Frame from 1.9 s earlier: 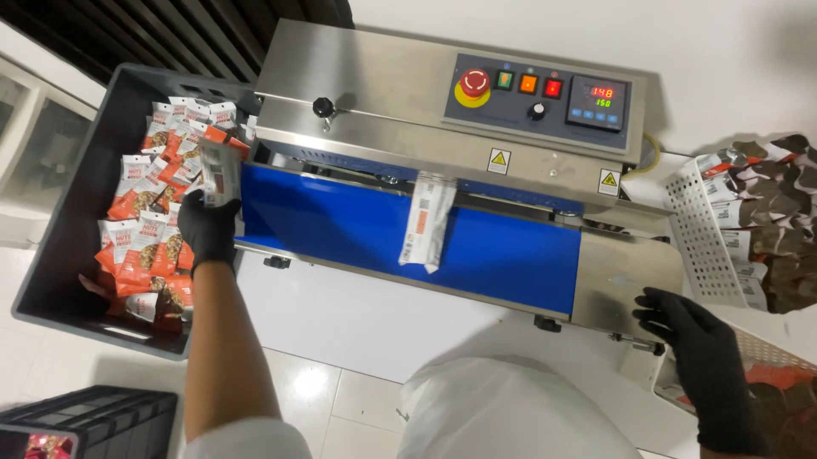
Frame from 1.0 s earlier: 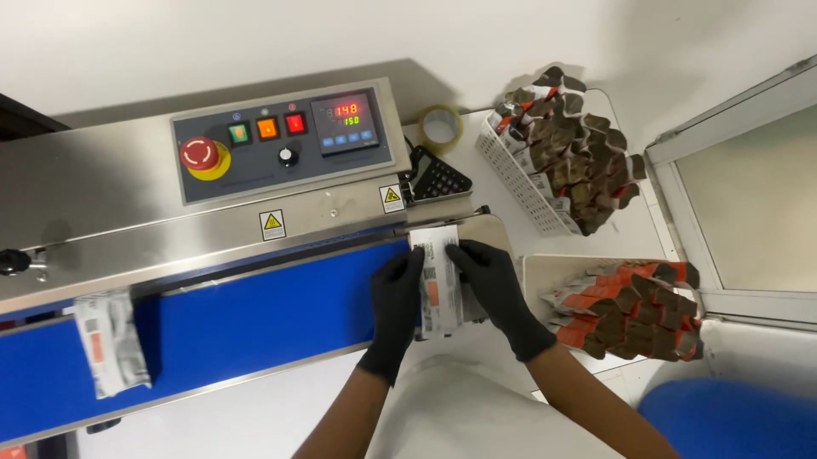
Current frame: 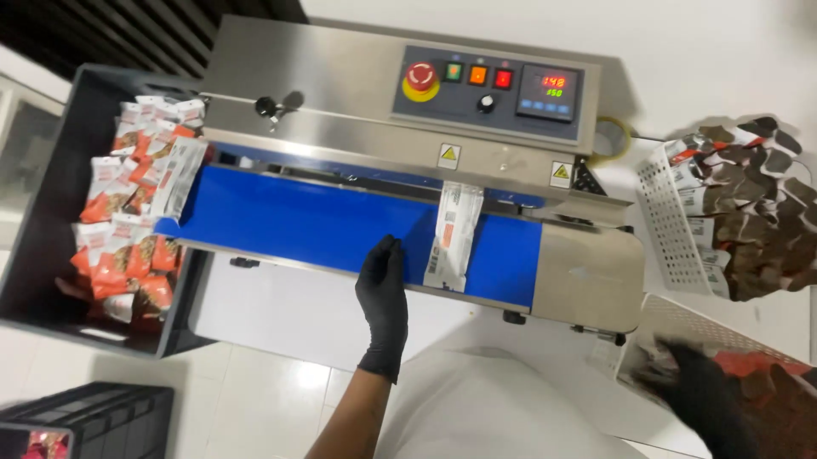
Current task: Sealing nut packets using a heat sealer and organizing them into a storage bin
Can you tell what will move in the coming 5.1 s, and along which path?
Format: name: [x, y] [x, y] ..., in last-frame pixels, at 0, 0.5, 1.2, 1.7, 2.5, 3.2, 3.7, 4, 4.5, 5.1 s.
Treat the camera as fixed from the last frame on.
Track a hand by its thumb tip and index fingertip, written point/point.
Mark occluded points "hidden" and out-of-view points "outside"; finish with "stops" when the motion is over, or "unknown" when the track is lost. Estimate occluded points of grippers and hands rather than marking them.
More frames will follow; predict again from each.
white and orange nut packet: hidden [694, 376] outside outside [582, 192] [537, 206] stops
white and orange nut packet: hidden hidden hidden hidden hidden [760, 365] outside outside [757, 121] [604, 181]
left hand: [399, 253]/[392, 239] [472, 257]/[467, 239] [676, 363]/[688, 335] [613, 248]/[599, 244] [473, 211]/[475, 209] [631, 362]/[646, 321] [653, 401]/[692, 332] [662, 305]/[645, 271] [592, 230]/[584, 234] [514, 211]/[509, 213]
right hand: [639, 370]/[655, 339] [662, 397]/[670, 372] [690, 365]/[714, 334] [603, 274]/[608, 259] [548, 221]/[551, 222] [655, 378]/[671, 362] [675, 388]/[675, 377] [588, 331]/[611, 289] [603, 243]/[605, 239] [542, 227]/[546, 227]

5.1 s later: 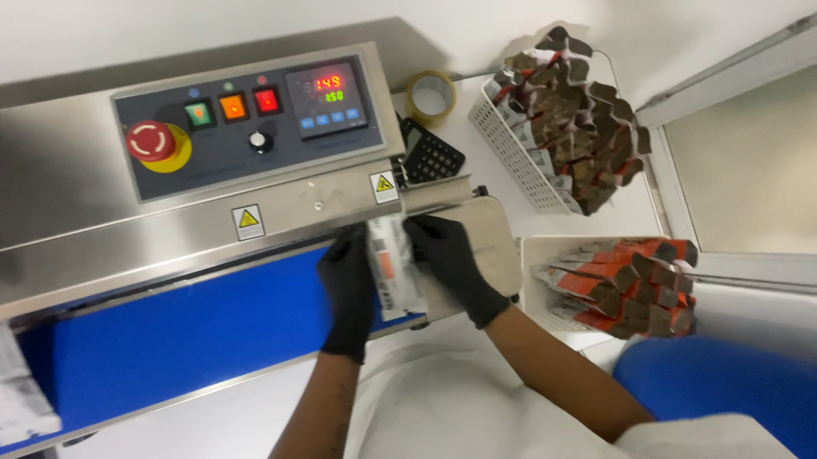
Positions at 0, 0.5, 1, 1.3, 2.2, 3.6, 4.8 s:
white and orange nut packet: [396, 265] [314, 400] [314, 400] [314, 400] [314, 400] hidden hidden
white and orange nut packet: hidden [587, 287] [614, 367] [541, 298] [412, 258] [234, 333] [234, 333]
white and orange nut packet: hidden hidden hidden hidden hidden [486, 290] [470, 286]
left hand: [369, 229]/[366, 232] [305, 304]/[297, 288] [558, 341]/[559, 286] [531, 299]/[511, 265] [390, 218]/[389, 223] [505, 286]/[485, 269] [475, 296]/[461, 270]
right hand: [406, 227]/[412, 221] [573, 300]/[590, 271] [597, 328]/[593, 306] [505, 340]/[515, 268] [418, 221]/[422, 217] [466, 342]/[464, 312] [471, 315]/[463, 262]

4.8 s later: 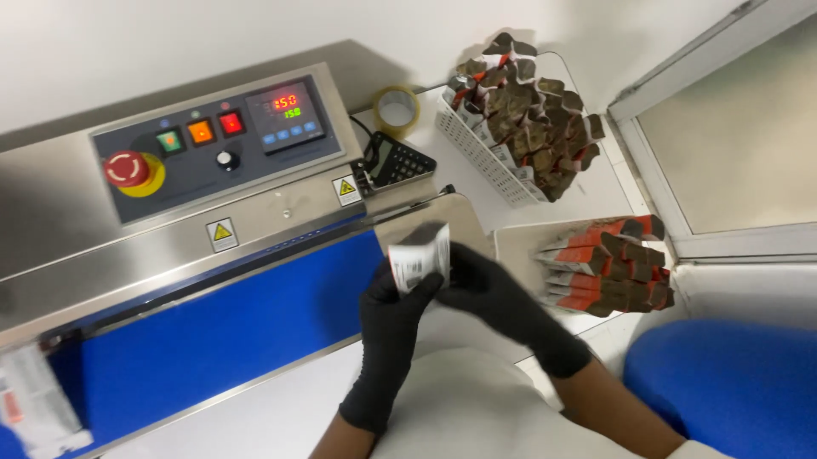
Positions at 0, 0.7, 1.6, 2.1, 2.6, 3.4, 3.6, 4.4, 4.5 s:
white and orange nut packet: [420, 261] [411, 250] [54, 372] [54, 372] [54, 372] [54, 372] [54, 372] hidden hidden
white and orange nut packet: hidden hidden hidden [549, 295] [432, 262] [383, 240] [362, 257] [282, 318] [282, 318]
left hand: [440, 280]/[426, 257] [413, 231]/[403, 236] [274, 322]/[260, 309] [509, 315]/[482, 251] [450, 254]/[433, 237] [374, 228]/[372, 230] [342, 238]/[338, 236] [496, 311]/[458, 246] [504, 296]/[489, 251]
right hand: [438, 298]/[429, 250] [427, 224]/[431, 220] [528, 231]/[534, 213] [554, 285]/[543, 273] [423, 315]/[423, 299] [397, 219]/[401, 218] [383, 226]/[388, 222] [559, 272]/[565, 262] [523, 294]/[535, 262]

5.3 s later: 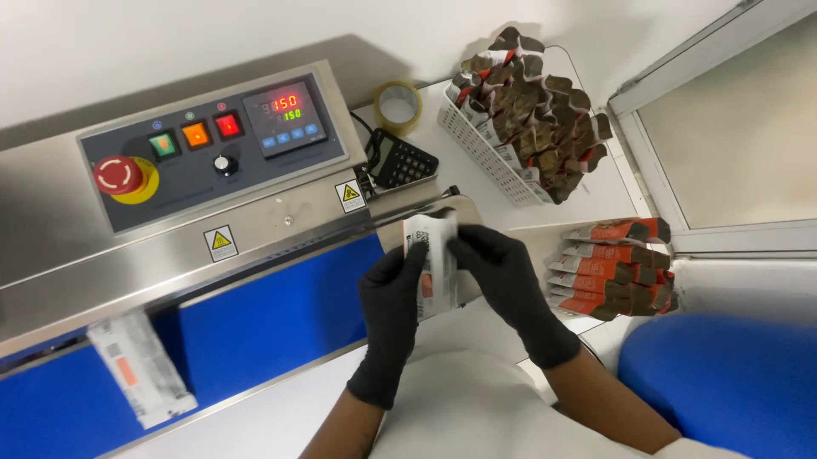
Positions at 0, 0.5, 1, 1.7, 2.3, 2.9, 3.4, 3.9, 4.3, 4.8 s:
white and orange nut packet: [431, 263] [393, 259] [323, 290] [323, 290] [323, 290] [323, 290] hidden hidden hidden hidden
white and orange nut packet: hidden hidden hidden [521, 303] [441, 264] [425, 261] [396, 259] [324, 289] stops
white and orange nut packet: hidden hidden hidden hidden hidden hidden hidden hidden [662, 267] [466, 308]
left hand: [432, 244]/[423, 243] [367, 232]/[372, 239] [260, 327]/[246, 317] [508, 310]/[504, 264] [437, 247]/[427, 244] [418, 240]/[409, 242] [374, 228]/[373, 234] [271, 327]/[270, 308] [412, 314]/[397, 277] [475, 293]/[460, 279]
right hand: [439, 245]/[443, 227] [398, 224]/[403, 219] [547, 255]/[553, 244] [543, 320]/[562, 261] [437, 260]/[440, 237] [431, 236]/[431, 225] [403, 226]/[405, 224] [503, 229]/[506, 214] [614, 246]/[605, 250] [486, 306]/[483, 253]

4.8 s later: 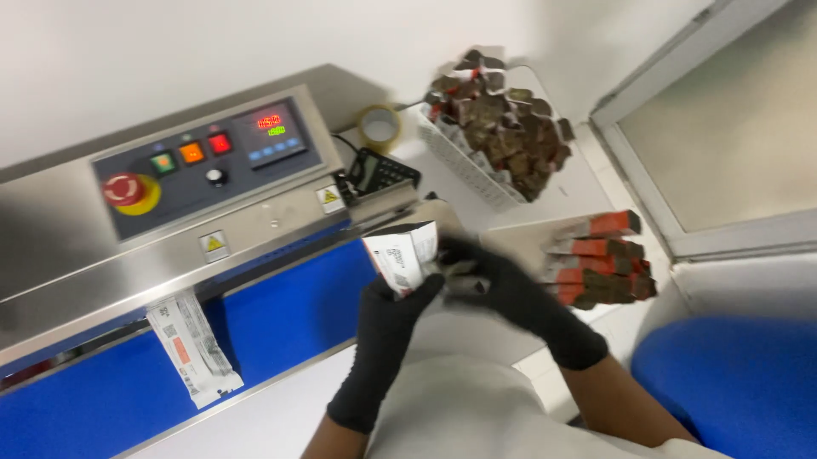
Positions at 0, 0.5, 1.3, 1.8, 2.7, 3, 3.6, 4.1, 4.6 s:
white and orange nut packet: [403, 259] [352, 270] [360, 241] [171, 342] [171, 342] [171, 342] hidden hidden hidden
white and orange nut packet: hidden hidden hidden hidden [422, 277] [397, 257] [321, 284] stops
white and orange nut packet: hidden hidden hidden hidden hidden hidden hidden [571, 267] [398, 246]
left hand: [443, 279]/[430, 268] [397, 226]/[389, 231] [357, 225]/[362, 237] [274, 321]/[263, 311] [421, 263]/[412, 257] [382, 230]/[382, 239] [272, 299]/[272, 288] [391, 310]/[381, 276] [432, 273]/[418, 258]
right hand: [454, 290]/[449, 242] [383, 312]/[393, 315] [381, 226]/[388, 223] [466, 254]/[464, 235] [436, 271]/[440, 252] [395, 226]/[401, 225] [426, 237]/[424, 228] [569, 266]/[566, 264] [419, 308]/[412, 271]

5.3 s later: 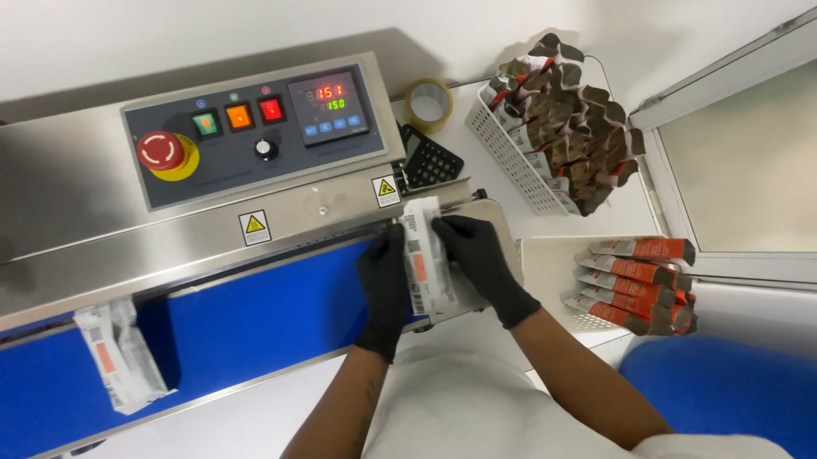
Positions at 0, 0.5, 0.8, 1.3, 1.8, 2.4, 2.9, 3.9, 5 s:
white and orange nut packet: [426, 258] [386, 291] [386, 291] [386, 291] [386, 291] [386, 291] [386, 291] hidden hidden
white and orange nut packet: hidden hidden hidden [555, 315] [473, 275] [456, 266] [392, 270] [289, 349] [289, 349]
white and orange nut packet: hidden hidden hidden hidden hidden hidden hidden [523, 296] [487, 342]
left hand: [409, 224]/[406, 225] [317, 285]/[321, 281] [313, 313]/[310, 297] [551, 311]/[540, 266] [510, 291]/[492, 271] [447, 238]/[441, 241] [353, 243]/[356, 245] [505, 312]/[506, 264] [529, 370]/[506, 341]
right hand: [425, 223]/[429, 224] [486, 229]/[480, 228] [640, 273]/[654, 254] [569, 314]/[580, 280] [466, 324]/[466, 310] [463, 238]/[468, 230] [405, 227]/[408, 222] [561, 310]/[565, 272] [533, 323]/[538, 320]

